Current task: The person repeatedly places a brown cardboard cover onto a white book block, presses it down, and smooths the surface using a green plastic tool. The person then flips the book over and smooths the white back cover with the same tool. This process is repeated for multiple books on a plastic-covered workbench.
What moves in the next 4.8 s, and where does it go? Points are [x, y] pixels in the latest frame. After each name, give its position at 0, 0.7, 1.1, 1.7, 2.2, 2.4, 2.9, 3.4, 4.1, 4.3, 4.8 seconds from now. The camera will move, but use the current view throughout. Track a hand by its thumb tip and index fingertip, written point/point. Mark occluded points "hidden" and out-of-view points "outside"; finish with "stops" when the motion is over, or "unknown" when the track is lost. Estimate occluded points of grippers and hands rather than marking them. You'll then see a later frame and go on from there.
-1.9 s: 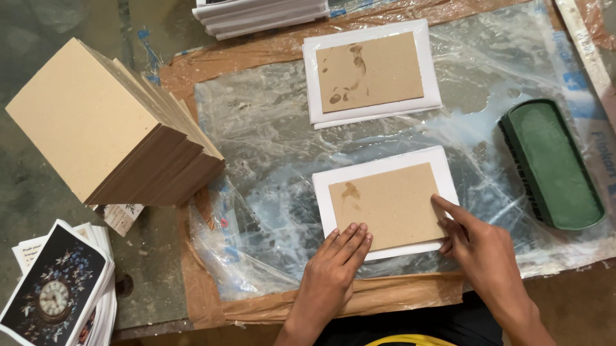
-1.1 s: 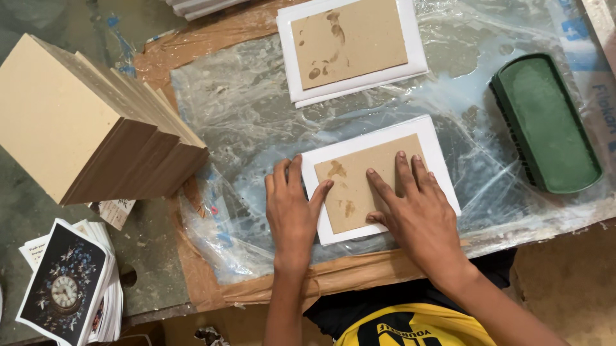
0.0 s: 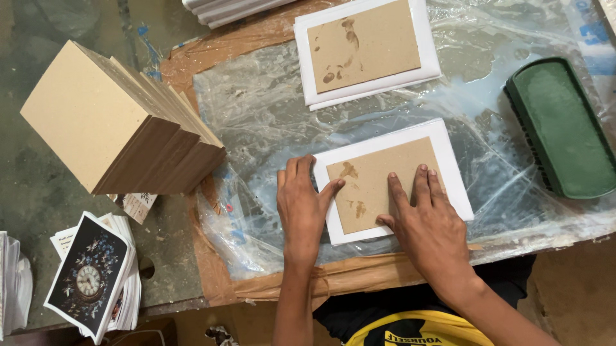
left hand: [342, 183]/[312, 158] [342, 183]/[313, 161] [343, 184]/[315, 166] [337, 227]/[332, 215] [325, 248]/[334, 238] [323, 250]/[334, 239] [332, 250]/[333, 241] [331, 252]/[333, 243] [333, 251]/[333, 243] [326, 251]/[333, 243] [332, 251]/[334, 243]

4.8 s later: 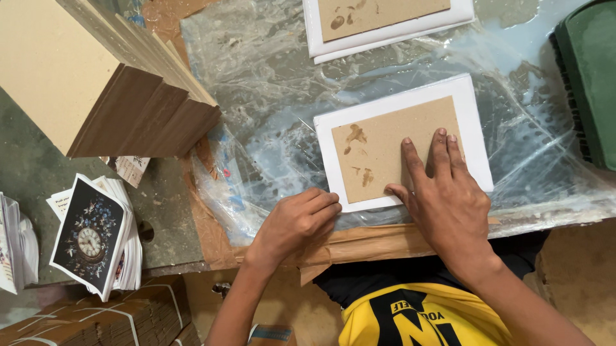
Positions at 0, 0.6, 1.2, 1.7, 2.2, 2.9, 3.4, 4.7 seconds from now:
green plastic brush: [592, 84] [592, 84] [592, 84] [592, 84] [592, 84] outside outside outside
brown cardboard panel: [398, 149] [396, 151] [391, 146] [394, 105] outside outside stops
white paper sheet: [403, 144] [402, 145] [400, 142] [395, 104] outside outside stops
left hand: [331, 217]/[334, 209] [351, 210]/[337, 194] [351, 168]/[315, 114] [347, 139]/[315, 104] [341, 5]/outside [337, 193]/[322, 131] [335, 186]/[337, 137] [354, 190]/[343, 166]
right hand: [390, 188]/[406, 142] [392, 189]/[410, 140] [387, 183]/[412, 135] [450, 219]/[451, 172] [543, 223]/[554, 180] [614, 110]/outside [591, 115]/outside [585, 92]/outside

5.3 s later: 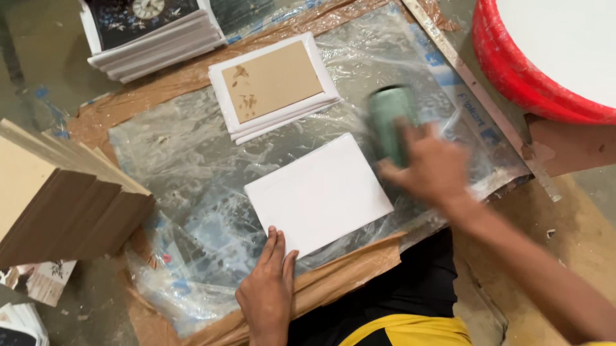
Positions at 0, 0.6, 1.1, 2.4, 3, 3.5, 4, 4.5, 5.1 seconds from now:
green plastic brush: [396, 133] [425, 142] [229, 237] [420, 119] stops
brown cardboard panel: hidden hidden hidden outside [332, 206] [325, 209] [322, 200] [322, 204] [317, 203]
left hand: [292, 252]/[280, 233] [376, 254]/[367, 228] [414, 260]/[408, 225] [110, 265]/[71, 231] [312, 253]/[316, 216] [301, 266]/[316, 222] [292, 235]/[297, 208] [275, 208]/[246, 189] [259, 207]/[249, 203]
right hand: [382, 167]/[398, 119] [404, 168]/[428, 120] [226, 271]/[231, 208] [378, 217]/[368, 203] [372, 201]/[361, 176] [379, 205]/[359, 180] [360, 191]/[362, 181] [314, 225]/[306, 194] [313, 223]/[304, 191]

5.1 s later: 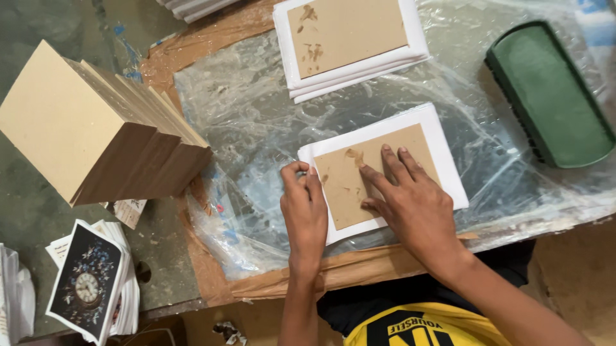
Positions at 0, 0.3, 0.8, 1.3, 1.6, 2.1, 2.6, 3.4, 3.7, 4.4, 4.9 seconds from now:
green plastic brush: [552, 94] [552, 94] [552, 94] [552, 94] [552, 94] [332, 165] [463, 141] [279, 192] [240, 229] [538, 113] [538, 113]
brown cardboard panel: [378, 177] [380, 179] outside [348, 42] [336, 38] stops
white paper sheet: [383, 174] [384, 174] outside [351, 42] [339, 39] stops
brown cardboard panel: hidden hidden hidden hidden hidden hidden hidden [88, 129] [88, 129] [78, 122] [372, 189]
left hand: [314, 175]/[305, 168] [347, 211]/[313, 176] [299, 27]/outside [312, 63]/[278, 27] [322, 183]/[309, 132] [324, 217]/[309, 158] [492, 250]/[460, 219] [300, 313]/[310, 316] [260, 307]/[269, 306] [41, 90]/[31, 111] [336, 240]/[346, 213]
right hand: [369, 204]/[365, 168] [369, 204]/[372, 174] [530, 224]/[537, 199] [522, 223]/[524, 199] [528, 157]/[565, 109] [332, 204]/[332, 142] [433, 175]/[478, 119] [279, 221]/[282, 167] [270, 253]/[231, 215] [506, 195]/[503, 176] [438, 191]/[432, 168]

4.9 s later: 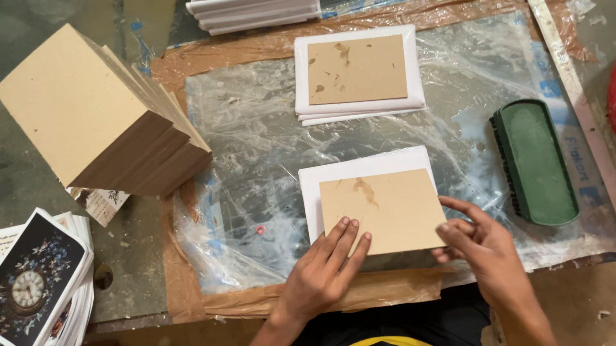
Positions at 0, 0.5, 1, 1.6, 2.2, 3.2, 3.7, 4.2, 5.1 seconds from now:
brown cardboard panel: [383, 212] [378, 207] [373, 204] [375, 205] [376, 205] [374, 205] [380, 198] [38, 96] [68, 120]
brown cardboard panel: hidden hidden hidden hidden hidden hidden [391, 232] [391, 232] [370, 202]
left hand: [350, 257]/[365, 231] [342, 253]/[355, 226] [350, 249]/[351, 223] [349, 250]/[348, 224] [344, 251]/[347, 226] [337, 247]/[347, 225] [331, 233]/[342, 212] [38, 216]/[32, 193] [330, 197]/[304, 172]
right hand: [444, 223]/[437, 201] [423, 226]/[431, 198] [423, 225]/[427, 195] [424, 223]/[428, 194] [422, 225]/[428, 196] [420, 228]/[422, 197] [487, 248]/[488, 223] [421, 236]/[420, 209] [374, 235]/[371, 200]

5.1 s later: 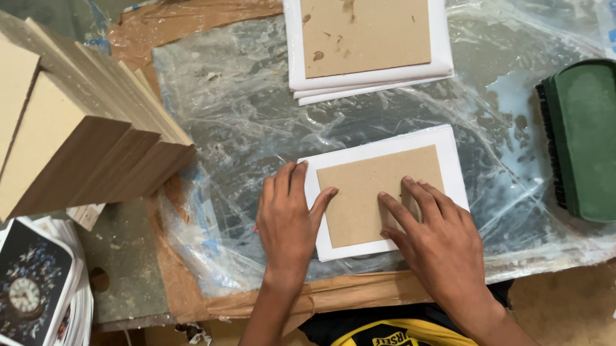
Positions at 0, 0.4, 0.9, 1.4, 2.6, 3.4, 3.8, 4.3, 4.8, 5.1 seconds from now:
left hand: [335, 191]/[303, 162] [336, 192]/[309, 179] [336, 191]/[305, 167] [335, 190]/[303, 166] [329, 251]/[328, 243] [309, 267]/[322, 252] [309, 267]/[320, 252] [307, 266]/[317, 252] [315, 251]/[318, 245] [324, 249]/[319, 241]

